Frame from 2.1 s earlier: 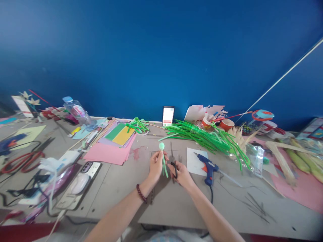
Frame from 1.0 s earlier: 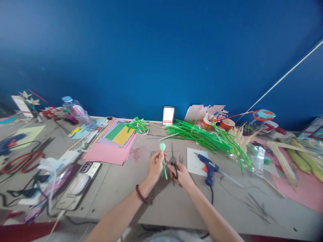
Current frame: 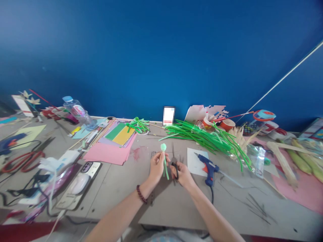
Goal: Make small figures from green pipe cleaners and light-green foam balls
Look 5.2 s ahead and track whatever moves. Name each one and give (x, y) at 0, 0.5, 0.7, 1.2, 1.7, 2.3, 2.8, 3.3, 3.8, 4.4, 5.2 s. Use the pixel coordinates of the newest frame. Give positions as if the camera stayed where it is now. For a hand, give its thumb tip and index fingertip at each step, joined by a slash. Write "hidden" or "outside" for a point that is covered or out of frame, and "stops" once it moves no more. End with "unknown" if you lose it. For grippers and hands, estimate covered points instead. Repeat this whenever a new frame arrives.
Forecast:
green pipe-cleaner figure with foam ball head: (165, 159) (165, 159) (165, 159) (164, 158) (164, 158) (163, 158) (164, 158) (165, 161) (160, 155) (160, 155) (163, 157)
right hand: (169, 165)/(173, 170) (170, 162)/(173, 169) (169, 162)/(173, 169) (171, 161)/(174, 169) (170, 163)/(176, 170) (174, 167)/(179, 168) (174, 170)/(177, 168) (178, 158)/(175, 157) (191, 157)/(189, 159) (186, 164)/(187, 167) (211, 168)/(213, 179)

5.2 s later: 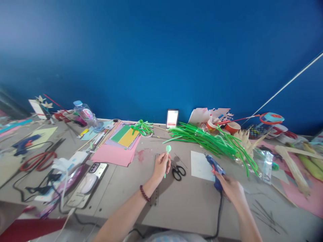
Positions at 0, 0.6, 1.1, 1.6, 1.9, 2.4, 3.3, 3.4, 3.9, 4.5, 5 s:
blue hot glue gun: (217, 169) (214, 168) (211, 166) (192, 168) stops

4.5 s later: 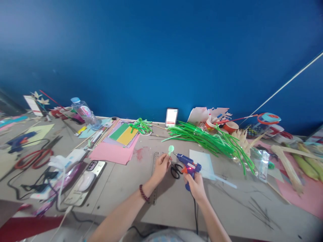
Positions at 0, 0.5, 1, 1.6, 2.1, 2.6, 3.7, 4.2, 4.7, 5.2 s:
blue hot glue gun: (190, 167) (189, 167) (189, 168) (189, 168) (188, 168) (195, 166) (215, 168) stops
right hand: (184, 172)/(187, 181) (183, 173)/(187, 183) (183, 173)/(187, 183) (183, 173)/(181, 172) (182, 172)/(181, 174) (196, 165)/(187, 170) (213, 179)/(209, 175) (215, 177)/(215, 174) (214, 172)/(218, 170) (174, 151)/(172, 151)

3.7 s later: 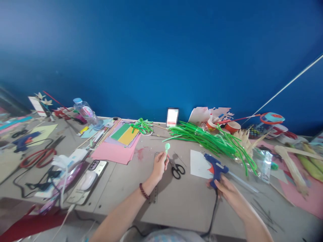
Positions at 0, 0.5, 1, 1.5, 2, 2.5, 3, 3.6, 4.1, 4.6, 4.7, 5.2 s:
thin wooden toothpick: (182, 161) (182, 161) (182, 161) (182, 161) (182, 161) hidden hidden hidden hidden (171, 157) (171, 155) (176, 154)
right hand: (214, 179)/(211, 176) (216, 177)/(216, 174) (215, 172)/(219, 171) (175, 152)/(173, 151) (216, 137)/(217, 139) (185, 161)/(183, 163) (186, 161)/(185, 163) (183, 161)/(180, 160) (178, 158)/(177, 160) (174, 158)/(170, 157) (174, 158)/(172, 156) (174, 155)/(179, 152)

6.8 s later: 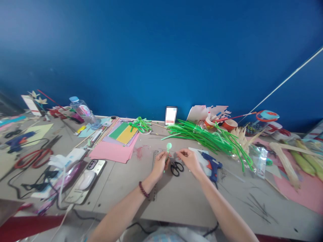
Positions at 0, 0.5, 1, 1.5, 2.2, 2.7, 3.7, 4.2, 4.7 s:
right hand: (176, 152)/(178, 155) (185, 145)/(180, 149) (177, 152)/(177, 154) (177, 152)/(178, 155) (176, 153)/(178, 157) (176, 154)/(177, 158) (181, 148)/(176, 150) (175, 152)/(176, 153) (176, 153)/(176, 156)

